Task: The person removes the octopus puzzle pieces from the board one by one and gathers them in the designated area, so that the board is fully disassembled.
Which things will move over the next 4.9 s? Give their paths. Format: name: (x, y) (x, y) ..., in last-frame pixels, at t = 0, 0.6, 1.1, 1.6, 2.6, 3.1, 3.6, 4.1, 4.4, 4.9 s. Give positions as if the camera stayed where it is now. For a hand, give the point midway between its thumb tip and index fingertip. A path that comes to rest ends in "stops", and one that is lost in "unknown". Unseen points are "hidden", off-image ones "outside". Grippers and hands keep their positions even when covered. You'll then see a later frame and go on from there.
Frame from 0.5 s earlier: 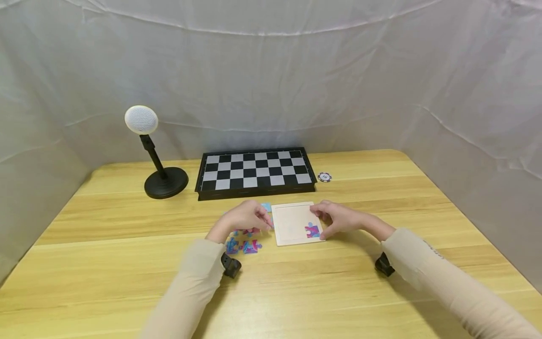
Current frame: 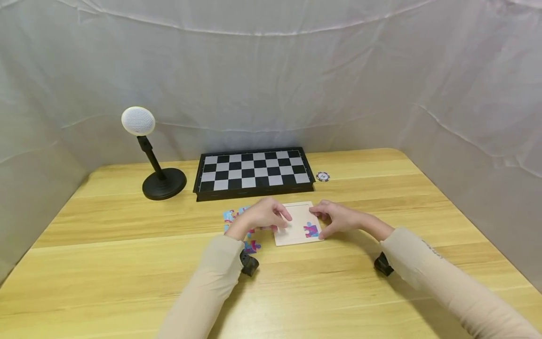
purple and blue puzzle piece: (311, 231) (311, 231) (311, 231) (311, 231) (311, 229) (302, 229) (288, 227) (273, 231) (269, 234) (268, 236)
left hand: (290, 223) (305, 224) (307, 227) (309, 225) (309, 222) (301, 220) (287, 219) (273, 222) (268, 226) (267, 230)

